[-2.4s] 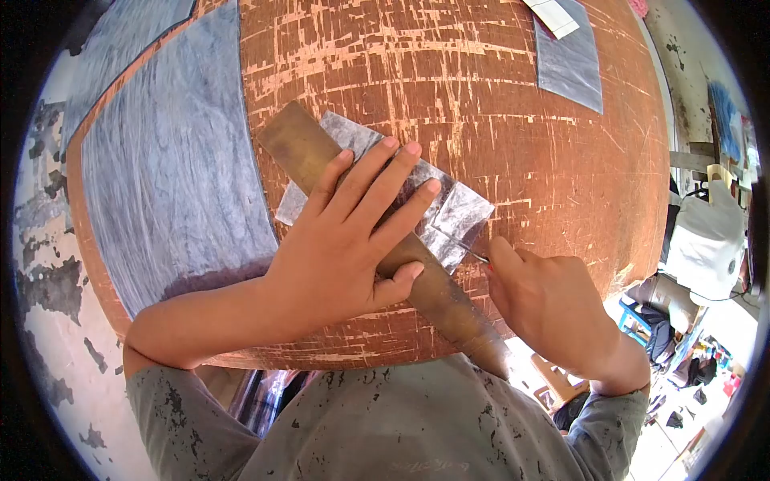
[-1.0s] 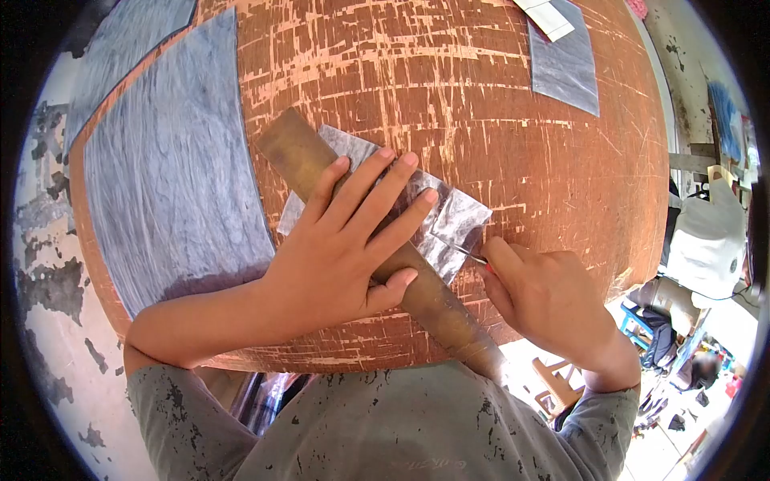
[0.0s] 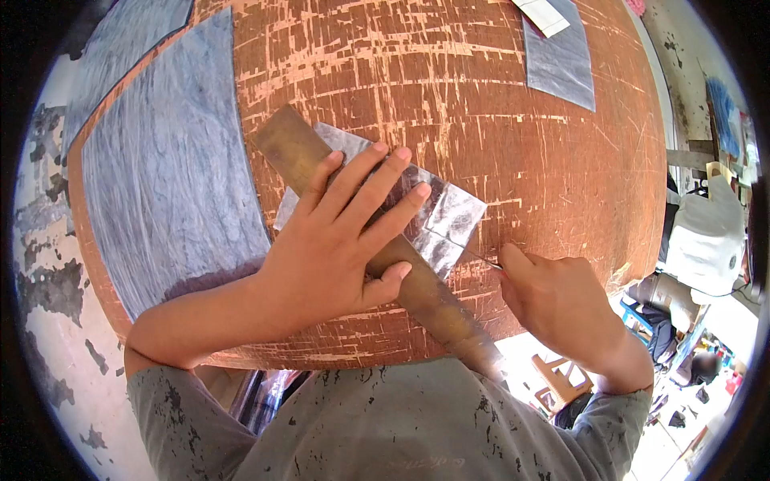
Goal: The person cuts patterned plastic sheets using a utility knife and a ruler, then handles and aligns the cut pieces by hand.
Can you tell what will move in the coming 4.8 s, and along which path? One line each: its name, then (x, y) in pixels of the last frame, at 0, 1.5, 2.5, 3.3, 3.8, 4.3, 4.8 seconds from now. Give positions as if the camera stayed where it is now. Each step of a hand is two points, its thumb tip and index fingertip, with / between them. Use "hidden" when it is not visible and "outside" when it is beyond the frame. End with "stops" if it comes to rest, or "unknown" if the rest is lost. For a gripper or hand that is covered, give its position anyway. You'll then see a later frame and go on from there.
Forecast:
long brass-colored ruler: (387, 249) (405, 276) (419, 319) (408, 292) (419, 251) (495, 166) (499, 169)
red utility knife: (496, 266) (585, 231) (558, 259) (483, 373) (542, 345) (567, 306) (571, 304)
small patterned plastic sheet: (397, 198) (389, 191) (375, 193) (375, 193) (375, 193) (370, 203) (380, 230)
small square plastic offcut: hidden (538, 215) (578, 178) stops
left hand: (398, 270)/(420, 191) (398, 274)/(422, 197) (405, 336)/(376, 293) (376, 320)/(334, 283) (373, 316)/(315, 273) (363, 279)/(291, 232) (327, 293)/(236, 204)
right hand: (504, 283)/(516, 275) (557, 232)/(569, 209) (523, 280)/(554, 240) (469, 391)/(495, 341) (524, 358)/(545, 317) (538, 318)/(562, 281) (539, 314)/(563, 273)

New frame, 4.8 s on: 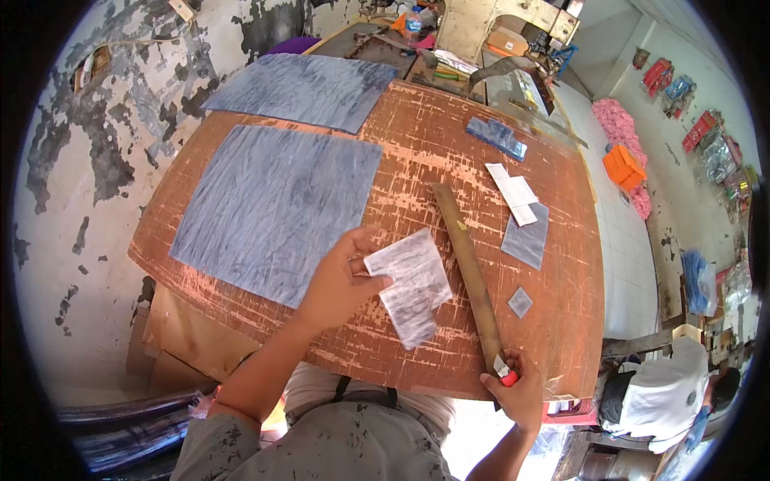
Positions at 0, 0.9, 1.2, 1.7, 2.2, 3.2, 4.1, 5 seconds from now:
long brass-colored ruler: (474, 283) (482, 281) (478, 279) (476, 276) (471, 277) (413, 315) (409, 318) (404, 320)
red utility knife: (508, 376) (510, 378) (510, 380) (509, 383) (508, 382) (492, 412) (493, 409) (496, 407)
small patterned plastic sheet: (411, 281) (406, 284) (407, 281) (406, 270) (403, 273) (403, 266) stops
left hand: (388, 280)/(375, 226) (394, 324)/(396, 279) (392, 323)/(389, 280) (391, 314)/(384, 277) (386, 310)/(375, 277) (398, 319)/(390, 274) (408, 328)/(396, 276) (411, 328)/(397, 276)
right hand: (484, 378)/(503, 356) (484, 377)/(501, 355) (486, 379)/(503, 355) (482, 380)/(501, 354) (482, 382)/(502, 354) (473, 410)/(489, 378) stops

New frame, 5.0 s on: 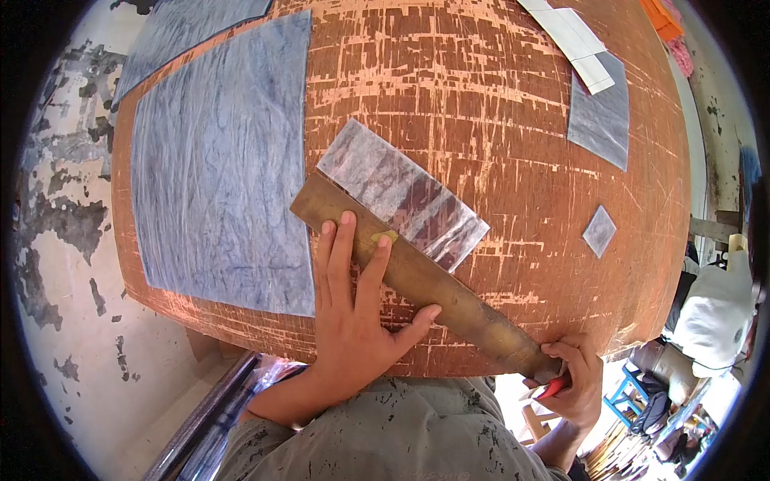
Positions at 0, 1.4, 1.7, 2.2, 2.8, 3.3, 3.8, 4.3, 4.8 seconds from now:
long brass-colored ruler: (421, 283) (412, 272) (409, 273) stops
red utility knife: (552, 387) (484, 307) (462, 287) (462, 288) (461, 294) (497, 315) (463, 290) (459, 289) (483, 309)
left hand: (430, 306)/(386, 235) (410, 368)/(433, 311) (407, 364)/(434, 313) (408, 359)/(434, 311) (400, 347)/(435, 304) stops
right hand: (527, 386)/(550, 350) (473, 320)/(479, 296) (455, 302)/(473, 294) (459, 304)/(473, 292) (473, 315)/(483, 305) (485, 326)/(504, 318) (460, 310)/(472, 292) (458, 305)/(473, 292) (480, 326)/(498, 317)

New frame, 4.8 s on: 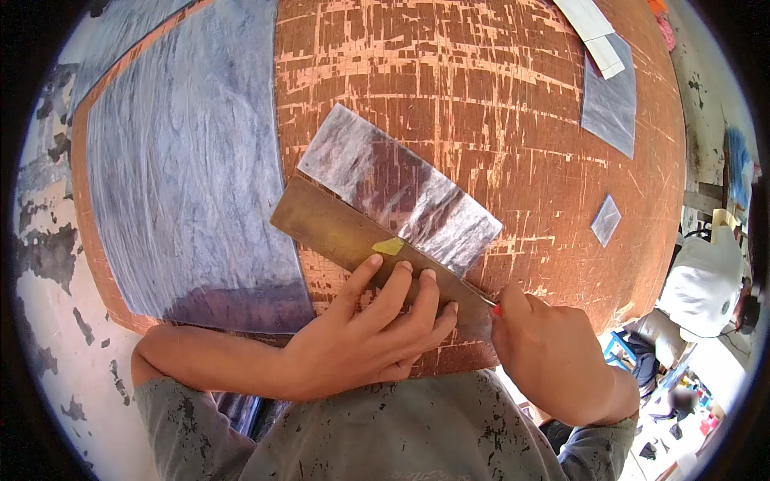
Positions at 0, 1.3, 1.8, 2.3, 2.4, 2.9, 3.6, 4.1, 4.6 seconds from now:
long brass-colored ruler: (407, 274) (405, 274) (412, 270) (413, 272) (413, 272) (410, 268) (414, 300) (416, 309) (416, 309)
red utility knife: (496, 310) (481, 301) (490, 298) (475, 289) (473, 290) (480, 298) (519, 230) (487, 278) (488, 277)
left hand: (410, 351)/(444, 311) (410, 354)/(445, 312) (410, 355)/(445, 314) (411, 358)/(446, 316) (411, 357)/(447, 316) (410, 353)/(446, 312) (418, 358)/(443, 310) (404, 289)/(423, 208) unknown
right hand: (493, 328)/(512, 317) (486, 319)/(501, 309) (484, 315)/(505, 308) (466, 304)/(489, 295) (467, 305)/(489, 294) (488, 321)/(501, 309) (483, 241)/(510, 226) (475, 287)/(501, 284) (477, 289)/(501, 281)

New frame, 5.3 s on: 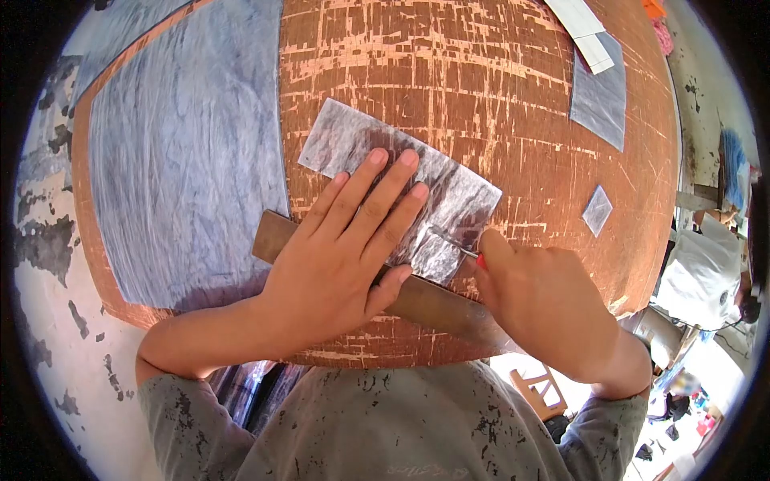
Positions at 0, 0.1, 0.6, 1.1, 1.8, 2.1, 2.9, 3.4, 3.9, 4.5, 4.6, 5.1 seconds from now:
red utility knife: (480, 260) (481, 259) (494, 264) (507, 268) (546, 283) (500, 244) (482, 239) (483, 238) (478, 238) (572, 251) (575, 264) (617, 228)
small patterned plastic sheet: (395, 192) (395, 192) (396, 193) (398, 196) (380, 183) (382, 182) (382, 180) (383, 179) (381, 180) (381, 183) (381, 180) (401, 175)
left hand: (398, 271)/(417, 186) (398, 271)/(417, 187) (396, 270)/(417, 189) (392, 269)/(422, 192) (381, 261)/(400, 173) (384, 263)/(402, 174) (389, 265)/(404, 174) (389, 266)/(403, 175) (385, 266)/(402, 173) (382, 263)/(404, 172) (385, 266)/(405, 174) (395, 222)/(435, 115)
right hand: (483, 272)/(502, 268) (483, 272)/(503, 268) (496, 285)/(513, 269) (508, 280)/(524, 272) (531, 289)/(548, 283) (493, 256)/(511, 249) (468, 246)/(496, 243) (469, 246)/(495, 241) (482, 247)/(502, 243) (543, 270)/(557, 251) (556, 277)/(569, 251) (616, 246)/(633, 226)

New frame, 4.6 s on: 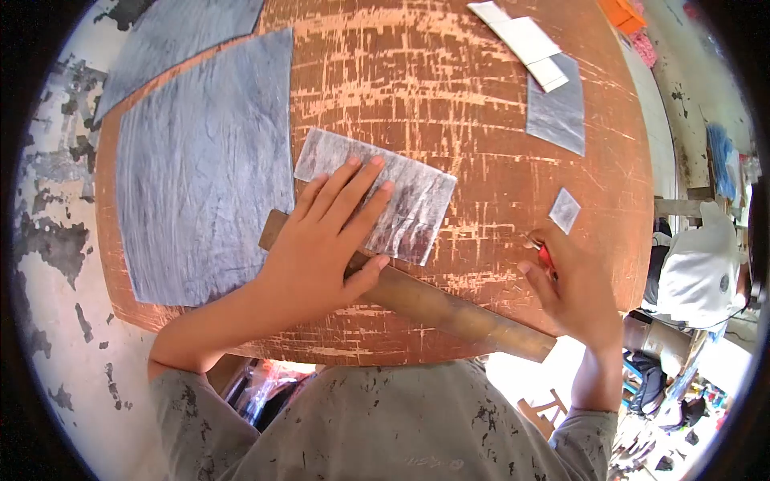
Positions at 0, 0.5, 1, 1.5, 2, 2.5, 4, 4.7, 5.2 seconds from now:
red utility knife: (545, 256) (584, 222) (585, 235) stops
small patterned plastic sheet: (373, 196) (395, 209) (456, 290) (417, 362) (359, 345) (427, 358) outside outside outside
small square plastic offcut: hidden hidden hidden (506, 386) (656, 254) (650, 325) hidden hidden hidden
stack of blue T-shaped plastic pieces: hidden outside outside outside outside outside outside outside (388, 3)
left hand: (375, 260)/(387, 183) (381, 222)/(405, 137) (421, 284)/(416, 239) (406, 356)/(410, 311) (322, 332)/(315, 293) (405, 368)/(406, 322) outside outside (335, 37)/outside
right hand: (526, 266)/(536, 243) (584, 237)/(597, 216) (558, 342)/(585, 287) (493, 349)/(496, 333) (658, 258)/(653, 244) (563, 332)/(577, 311) outside outside (442, 30)/outside

